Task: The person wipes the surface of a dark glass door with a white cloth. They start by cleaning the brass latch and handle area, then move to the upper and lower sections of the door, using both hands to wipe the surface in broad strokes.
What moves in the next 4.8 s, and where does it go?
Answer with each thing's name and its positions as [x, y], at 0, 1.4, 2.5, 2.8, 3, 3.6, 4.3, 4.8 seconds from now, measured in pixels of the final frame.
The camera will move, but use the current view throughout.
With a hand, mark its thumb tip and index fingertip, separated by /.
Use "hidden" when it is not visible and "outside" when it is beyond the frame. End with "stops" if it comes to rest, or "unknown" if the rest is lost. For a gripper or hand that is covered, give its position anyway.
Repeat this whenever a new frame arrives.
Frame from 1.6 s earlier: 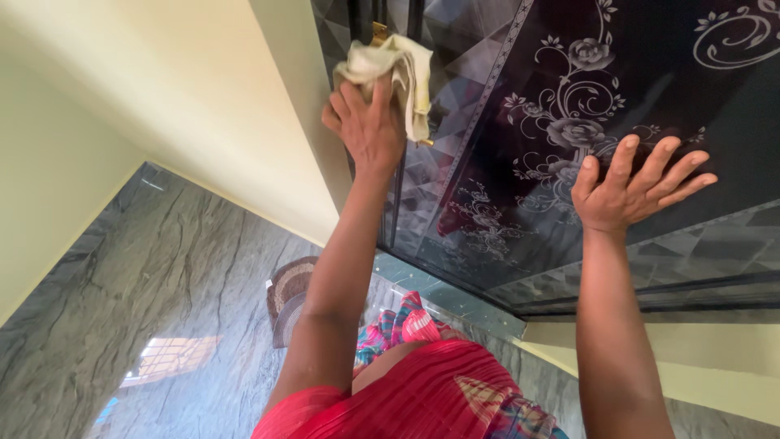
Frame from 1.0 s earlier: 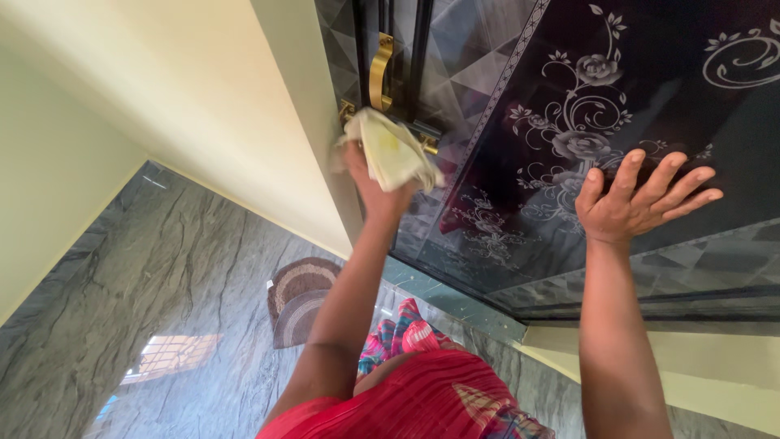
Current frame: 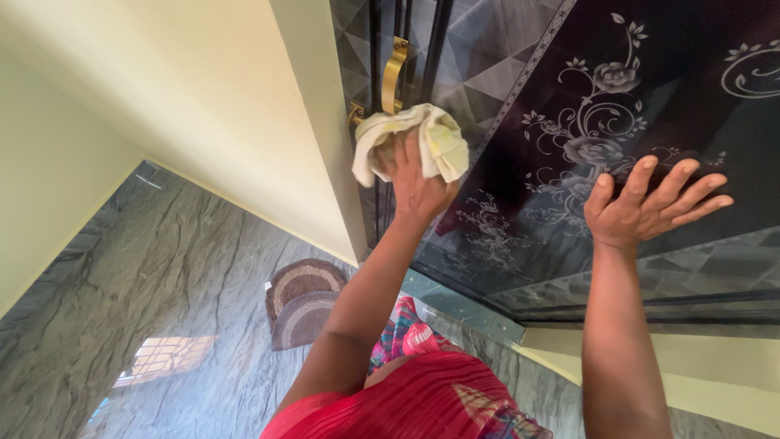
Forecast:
white cleaning cloth: [412, 137] [505, 163] [445, 57] [461, 18] outside [381, 92] [367, 92] [541, 154]
left hand: [452, 161]/[426, 121] [572, 185]/[571, 177] [510, 83]/[486, 40] [524, 39]/outside outside [407, 102]/[380, 69] [412, 105]/[387, 77] [566, 204]/[562, 163]
right hand: [608, 184]/[650, 159] [599, 180]/[642, 158] [595, 184]/[637, 163] [595, 183]/[637, 162] [598, 183]/[641, 161] [597, 178]/[641, 157] [593, 182]/[635, 160] [590, 183]/[634, 160]

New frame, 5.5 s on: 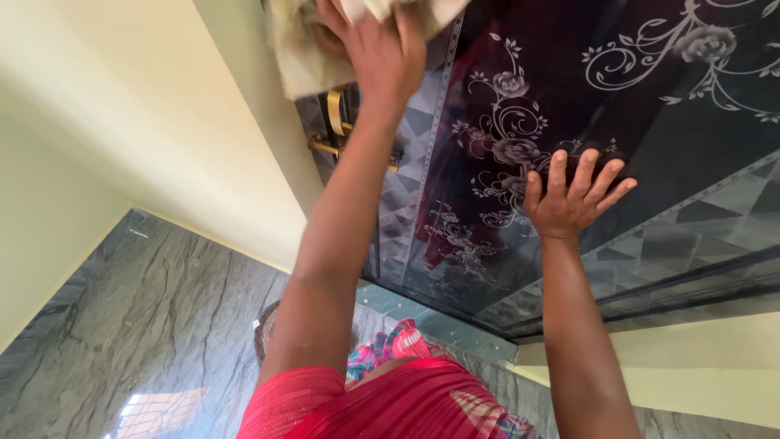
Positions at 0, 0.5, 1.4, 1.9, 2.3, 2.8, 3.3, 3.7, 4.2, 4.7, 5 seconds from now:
white cleaning cloth: [335, 34] [494, 133] [577, 191] [608, 149] [633, 127] [533, 153] [515, 219] [489, 260] [501, 294] [526, 301] [536, 303]
left hand: [409, 10]/outside [501, 173]/[514, 141] [446, 83]/[460, 56] [435, 77]/[440, 46] [439, 78]/[444, 46] [453, 100]/[456, 55] [453, 147]/[461, 125] [470, 260]/[460, 247] [508, 281]/[504, 277] [484, 266]/[486, 264] [472, 256]/[477, 250]
right hand: [534, 174]/[560, 149] [535, 168]/[561, 149] [639, 183]/[619, 153] [506, 176]/[543, 136] [545, 116]/[621, 76] [458, 146]/[482, 112] [507, 233]/[512, 200] [473, 280]/[480, 260] [515, 324]/[542, 297] [585, 325]/[578, 317] [647, 348]/[626, 319]

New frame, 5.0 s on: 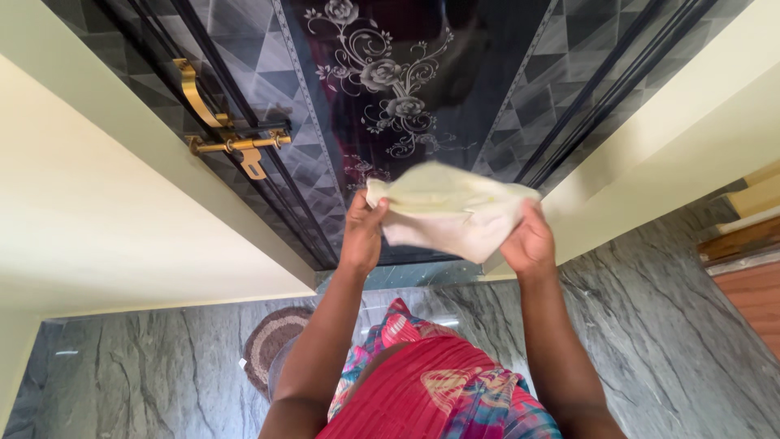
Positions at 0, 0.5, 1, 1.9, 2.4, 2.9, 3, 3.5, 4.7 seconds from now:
white cleaning cloth: [448, 211] [425, 227] [424, 226] [418, 233] [457, 218] [401, 143] [399, 146] [394, 134] [496, 93]
left hand: [383, 201]/[385, 194] [373, 198]/[360, 187] [375, 204]/[377, 188] [417, 194]/[425, 179] [438, 266]/[447, 251] [293, 79]/[276, 46] [295, 90]/[280, 58] [293, 95]/[285, 65] [302, 98]/[289, 67]
right hand: [534, 201]/[514, 187] [482, 225]/[496, 191] [463, 244]/[466, 227] [420, 263]/[432, 222] [465, 216]/[483, 190] [402, 173]/[402, 158] [384, 179]/[386, 151] [383, 148]/[392, 128] [466, 114]/[489, 81]

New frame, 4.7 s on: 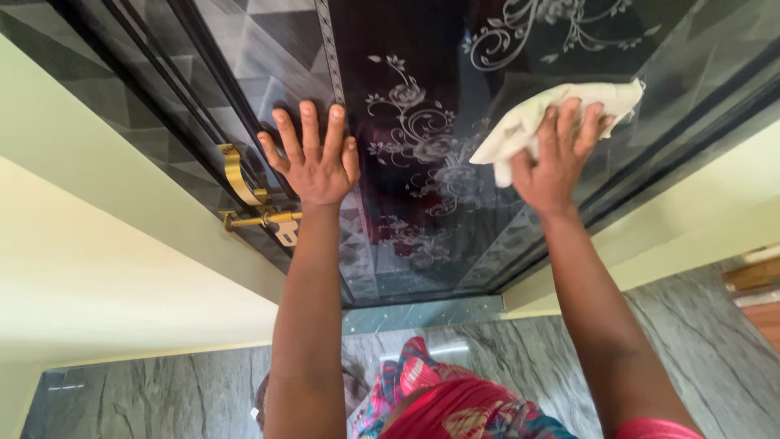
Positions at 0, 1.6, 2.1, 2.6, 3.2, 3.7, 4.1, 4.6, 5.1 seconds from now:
white cleaning cloth: [555, 119] outside [547, 30] [735, 51] [503, 72] [378, 194] [414, 204] [656, 99] [430, 171]
left hand: [347, 136]/[336, 105] [346, 127]/[330, 101] [345, 130]/[328, 100] [339, 136]/[319, 105] [341, 140]/[314, 98] [343, 154]/[315, 97] [347, 135]/[317, 96] [346, 137]/[301, 116] [375, 106]/[328, 79]
right hand: [518, 142]/[549, 108] [173, 44]/outside unknown

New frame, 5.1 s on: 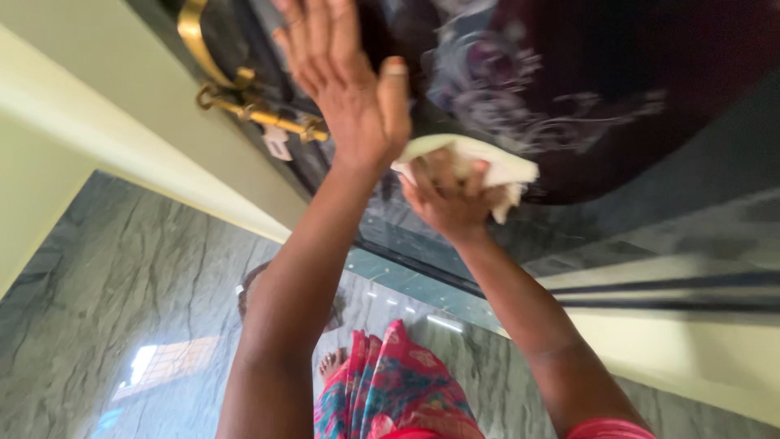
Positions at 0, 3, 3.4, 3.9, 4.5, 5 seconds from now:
white cleaning cloth: [469, 171] [535, 192] [499, 233] [555, 246] [641, 264] [496, 223]
left hand: [394, 61]/outside [416, 215]/[401, 184] [420, 222]/[407, 182] [423, 218]/[403, 182] [427, 225]/[412, 184] [424, 229]/[412, 187]
right hand: [413, 189]/[421, 166] [487, 199]/[494, 176] [485, 246]/[477, 232] unknown

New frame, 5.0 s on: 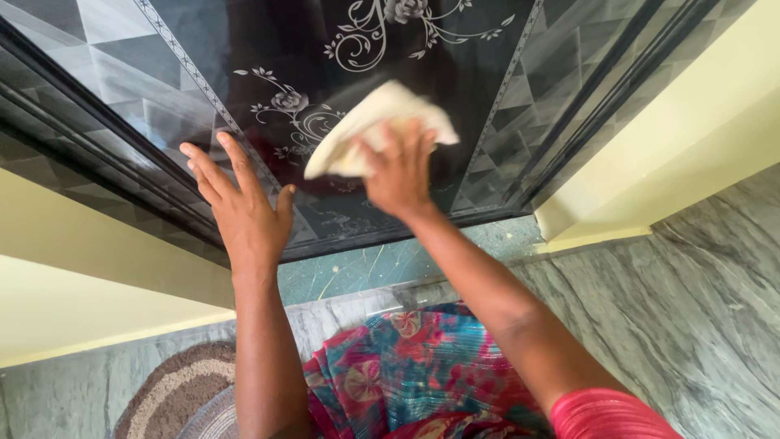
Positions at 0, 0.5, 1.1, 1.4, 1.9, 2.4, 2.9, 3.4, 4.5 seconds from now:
white cleaning cloth: [378, 128] [548, 117] [303, 153] [302, 152] [268, 24] [68, 114] [178, 220] [96, 203] [270, 139]
left hand: [293, 190]/[220, 134] [287, 187]/[220, 134] [279, 195]/[279, 191] [332, 183]/[289, 156] [355, 29]/outside [88, 80]/outside [230, 210]/[157, 210] [141, 217]/[83, 201] [241, 205]/[243, 143]
right hand: [371, 161]/[359, 139] [516, 111]/[548, 109] [320, 175]/[290, 157] [346, 149]/[337, 122] [390, 124]/[388, 93] [386, 125]/[385, 91] [377, 131]/[373, 97] [372, 129]/[369, 97] [279, 194]/[268, 171]

